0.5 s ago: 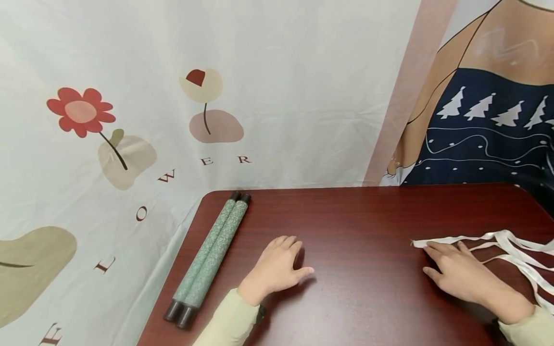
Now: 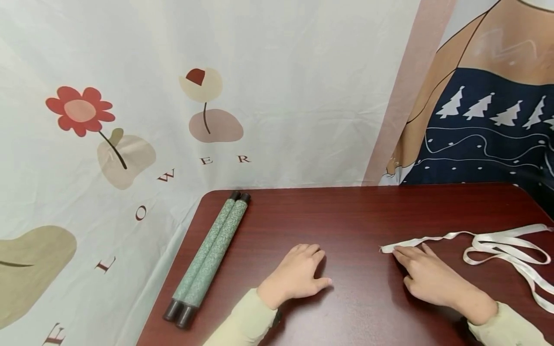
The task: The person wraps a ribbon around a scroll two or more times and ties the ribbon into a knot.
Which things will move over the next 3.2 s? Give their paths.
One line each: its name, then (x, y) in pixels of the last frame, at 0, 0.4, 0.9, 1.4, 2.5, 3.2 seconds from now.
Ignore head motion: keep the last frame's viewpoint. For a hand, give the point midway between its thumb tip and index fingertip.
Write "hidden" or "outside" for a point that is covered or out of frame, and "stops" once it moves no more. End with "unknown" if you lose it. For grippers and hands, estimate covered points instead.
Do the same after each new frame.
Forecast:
white ribbon: (489, 242) (484, 243) (479, 243) (477, 241) (462, 246) (402, 254)
left hand: (321, 267) (340, 271) (343, 256) (339, 261) (310, 261) (285, 267)
right hand: (394, 266) (378, 273) (361, 275) (352, 274) (380, 262) (400, 260)

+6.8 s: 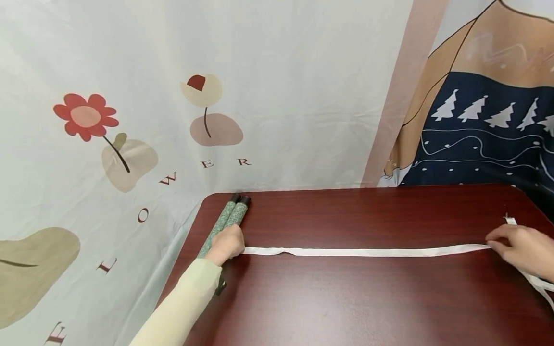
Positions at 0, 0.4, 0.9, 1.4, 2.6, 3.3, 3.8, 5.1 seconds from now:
white ribbon: (398, 253) (381, 250) stops
green rolled scroll: (210, 248) (210, 248) (210, 248) (210, 248) (210, 248) (213, 255) (218, 247) (304, 249)
left hand: (229, 250) (228, 254) (229, 251) (227, 222) (217, 233) (216, 237) (220, 221) (298, 216)

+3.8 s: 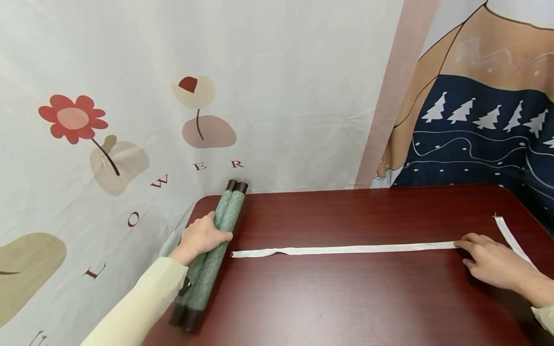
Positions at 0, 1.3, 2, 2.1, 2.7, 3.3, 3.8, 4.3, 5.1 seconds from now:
green rolled scroll: (210, 250) (297, 251) (328, 255) (331, 256) (344, 262) stops
left hand: (213, 224) (291, 218) (316, 224) (319, 224) (331, 230) (334, 233) (318, 224) (310, 248) (298, 253)

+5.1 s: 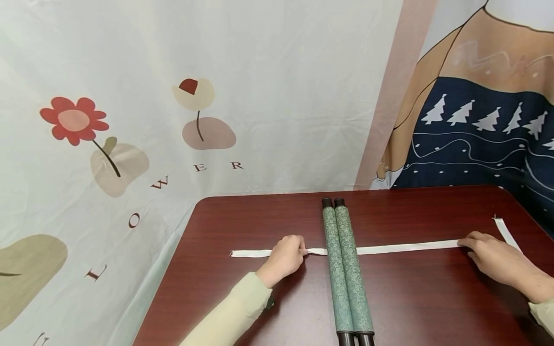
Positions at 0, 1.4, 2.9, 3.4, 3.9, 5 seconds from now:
left hand: (298, 254) (259, 244) (202, 236) (183, 238) (203, 236) (280, 252)
right hand: (460, 250) (476, 244) unknown

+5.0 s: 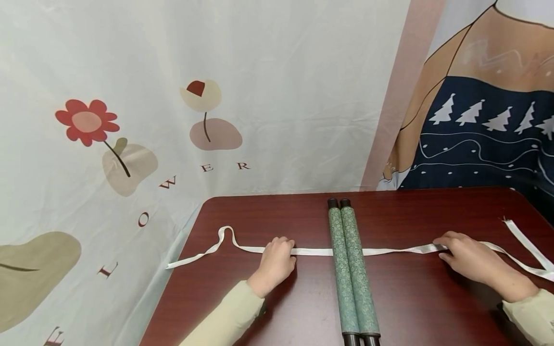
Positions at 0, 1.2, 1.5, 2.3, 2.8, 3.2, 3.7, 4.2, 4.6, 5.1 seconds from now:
white ribbon: (370, 252) (369, 251) (369, 252) (366, 251) (366, 248) (354, 239) (346, 237) (345, 237) (347, 238) (352, 242)
left hand: (286, 252) (295, 240) (302, 234) (322, 226) (339, 231) (348, 236) (353, 246) (348, 242) (348, 241) (342, 248)
right hand: (431, 251) (419, 240) (411, 236) (381, 226) (362, 221) (346, 224) (338, 225) (341, 232) (343, 239) (356, 249)

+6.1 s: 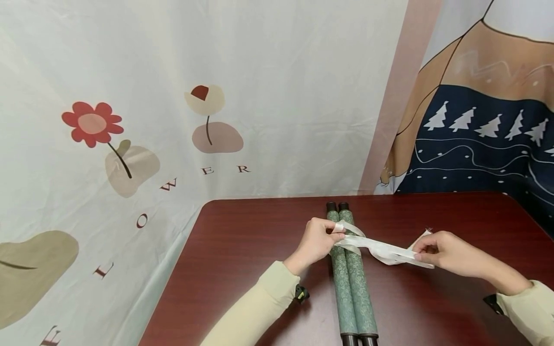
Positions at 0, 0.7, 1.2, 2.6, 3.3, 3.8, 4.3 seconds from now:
white ribbon: (368, 243) (389, 241) (389, 239) (404, 254) stops
left hand: (339, 234) (341, 231) (343, 231) (345, 227) (334, 233) (338, 253) (341, 248)
right hand: (407, 260) (457, 255) (462, 250) (338, 237) (345, 235) (347, 240) (343, 243)

